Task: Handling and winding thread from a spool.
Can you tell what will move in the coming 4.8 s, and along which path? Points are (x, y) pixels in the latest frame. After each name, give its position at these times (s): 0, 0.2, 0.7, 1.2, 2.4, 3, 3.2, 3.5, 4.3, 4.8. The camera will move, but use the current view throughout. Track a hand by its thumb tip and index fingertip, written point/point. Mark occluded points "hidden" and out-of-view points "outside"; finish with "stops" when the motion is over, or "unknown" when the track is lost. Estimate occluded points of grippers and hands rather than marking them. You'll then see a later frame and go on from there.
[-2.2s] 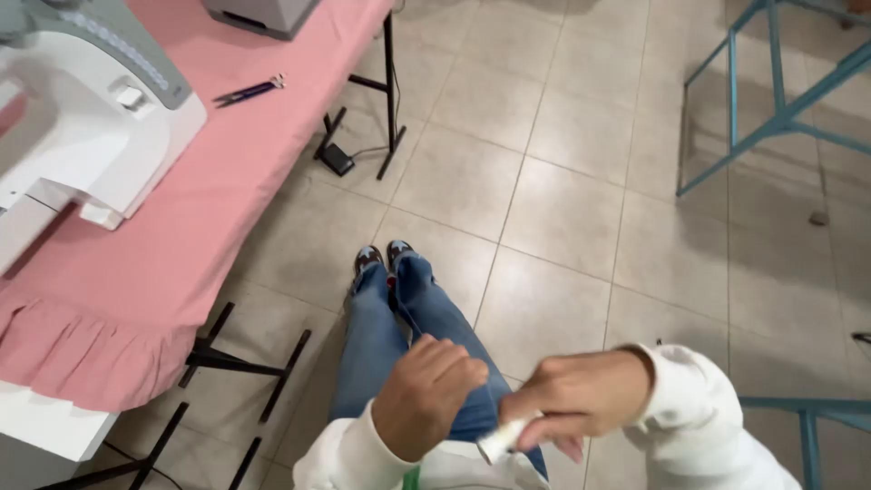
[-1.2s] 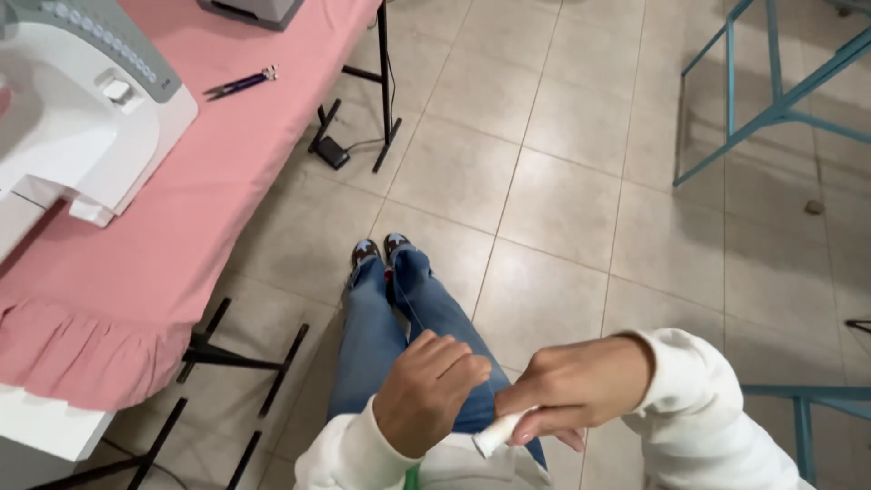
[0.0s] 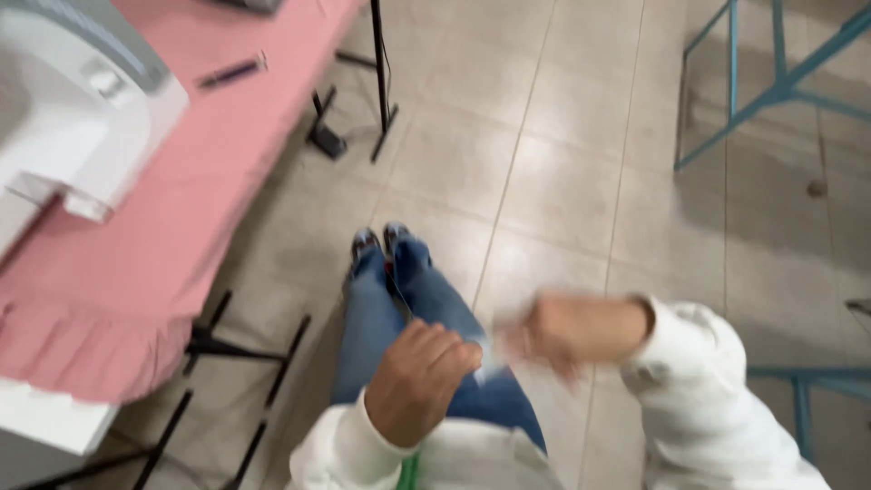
spool of white thread: (498, 354) (499, 302) (503, 302) (505, 366) (484, 358) (496, 372) (485, 376) (501, 354) (508, 355) (505, 388)
left hand: (473, 363)/(468, 361) (474, 374)/(477, 370) (475, 364)/(478, 360) (470, 366)/(470, 358) (465, 351)/(465, 346) (464, 353)/(468, 344) (459, 346)/(464, 340) (462, 347)/(465, 341) (469, 352)/(473, 345) (467, 350)/(465, 346)
right hand: (517, 350)/(536, 363) (502, 315)/(497, 320) (508, 316)/(501, 319) (517, 375)/(491, 379) (505, 364)/(510, 362) (517, 376)/(500, 379) (502, 379)/(484, 393) (520, 357)/(495, 367) (522, 353)/(496, 366) (533, 390)/(505, 398)

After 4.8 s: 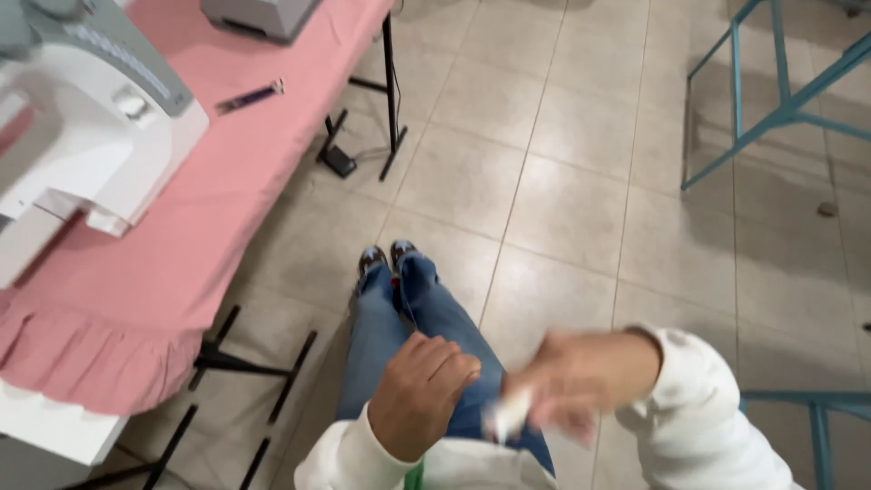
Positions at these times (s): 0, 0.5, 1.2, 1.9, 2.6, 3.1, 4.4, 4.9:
spool of white thread: (510, 412) (514, 433) (504, 414) (500, 352) (515, 406) (504, 447) (490, 397) (486, 323)
right hand: (537, 414)/(510, 423) (539, 438)/(518, 444) (521, 427)/(526, 425) (516, 364)/(513, 371) (537, 410)/(511, 416) (525, 458)/(523, 458) (504, 414)/(505, 405) (490, 331)/(488, 338)

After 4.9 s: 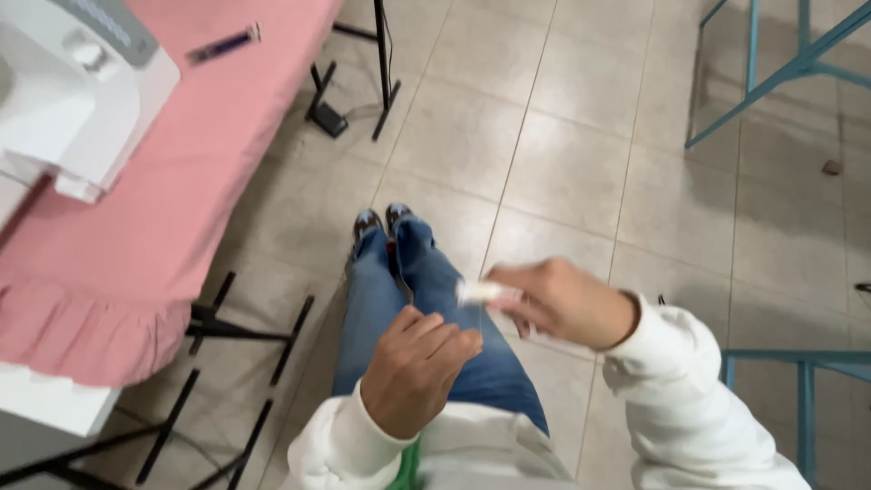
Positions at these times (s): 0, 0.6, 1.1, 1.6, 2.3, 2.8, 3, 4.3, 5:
spool of white thread: (487, 291) (487, 341) (490, 350) (493, 307) (484, 325) (495, 307) (513, 324) (504, 476) (516, 423)
left hand: (472, 348)/(472, 345) (464, 342)/(470, 337) (468, 347)/(471, 340) (477, 353)/(479, 351) (474, 351)/(468, 355) (476, 366)/(475, 364) (475, 357)/(475, 354) (469, 417)/(477, 418) outside
right hand: (491, 300)/(489, 306) (510, 350)/(524, 344) (519, 364)/(528, 360) (501, 324)/(495, 319) (496, 347)/(489, 327) (502, 326)/(498, 316) (524, 366)/(514, 353) outside/(517, 475) (527, 444)/(507, 417)

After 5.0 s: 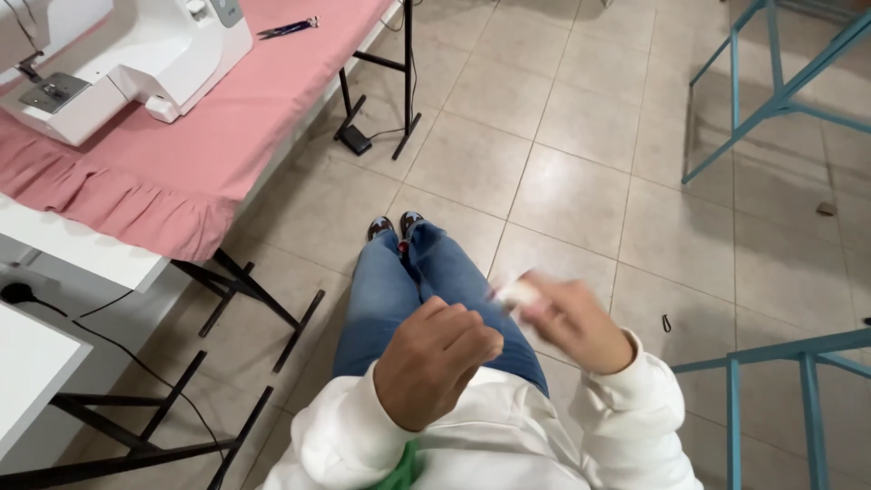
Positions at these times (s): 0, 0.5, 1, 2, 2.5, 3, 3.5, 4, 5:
spool of white thread: (514, 295) (558, 390) (570, 409) (704, 175) (654, 297) (552, 397) (544, 410) (547, 367) (591, 341)
left hand: (492, 348)/(489, 349) (495, 400)/(483, 398) (504, 368)/(495, 367) (641, 292)/(629, 274) (578, 303)/(568, 297) (524, 355)/(516, 351) (518, 360)/(517, 359) (527, 358)/(526, 357) (542, 372)/(538, 370)
right hand: (524, 307)/(506, 297) (577, 400)/(547, 410) (593, 437)/(557, 401) (746, 201)/(707, 249) (642, 359)/(605, 343) (553, 372)/(539, 372) (553, 376)/(550, 381) (561, 357)/(552, 361) (578, 354)/(567, 373)

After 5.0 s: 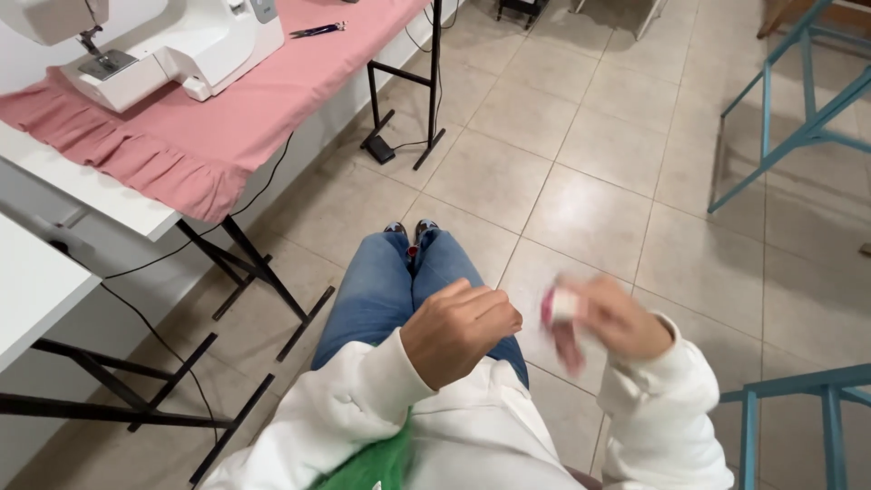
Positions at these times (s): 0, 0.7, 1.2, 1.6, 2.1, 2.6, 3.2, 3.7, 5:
spool of white thread: (561, 305) (519, 344) (530, 292) (550, 388) (532, 341) (535, 314) (531, 383) (535, 326) (573, 332)
left hand: (511, 328)/(507, 327) (511, 330)/(504, 331) (500, 327)/(505, 324) (499, 327)/(504, 327) (502, 339)/(501, 340) (505, 331)/(501, 330) (509, 342)/(508, 340) (516, 346)/(516, 338) (504, 336)/(505, 333)
right hand: (546, 314)/(539, 338) (530, 331)/(519, 338) (548, 318)/(552, 341) (555, 365)/(543, 369) (533, 322)/(534, 347) (536, 329)/(530, 340) (538, 357)/(535, 365) (522, 337)/(526, 345) (566, 334)/(552, 346)

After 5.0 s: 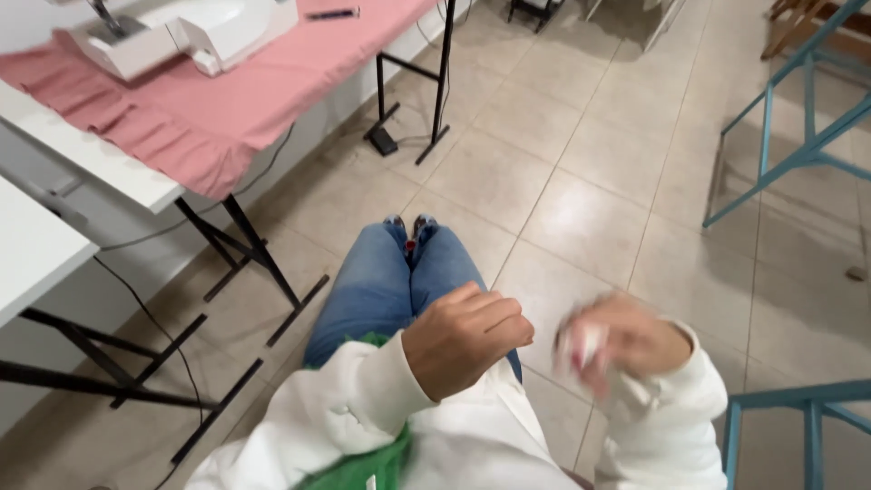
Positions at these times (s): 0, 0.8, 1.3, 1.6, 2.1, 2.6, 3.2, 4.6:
spool of white thread: (587, 343) (581, 378) (555, 402) (575, 378) (545, 386) (524, 364) (557, 370) (560, 372)
left hand: (516, 342)/(519, 340) (522, 332)/(512, 331) (520, 335)/(514, 332) (524, 346)/(520, 341) (512, 342)/(515, 339) (505, 339)/(511, 336) (509, 330)/(516, 325) (504, 321)/(510, 321)
right hand: (580, 344)/(563, 355) (588, 366)/(568, 376) (562, 360)/(556, 372) (584, 369)/(563, 379) (563, 366)/(560, 378) (534, 340)/(530, 349) (550, 342)/(538, 349) (564, 361)/(544, 360)

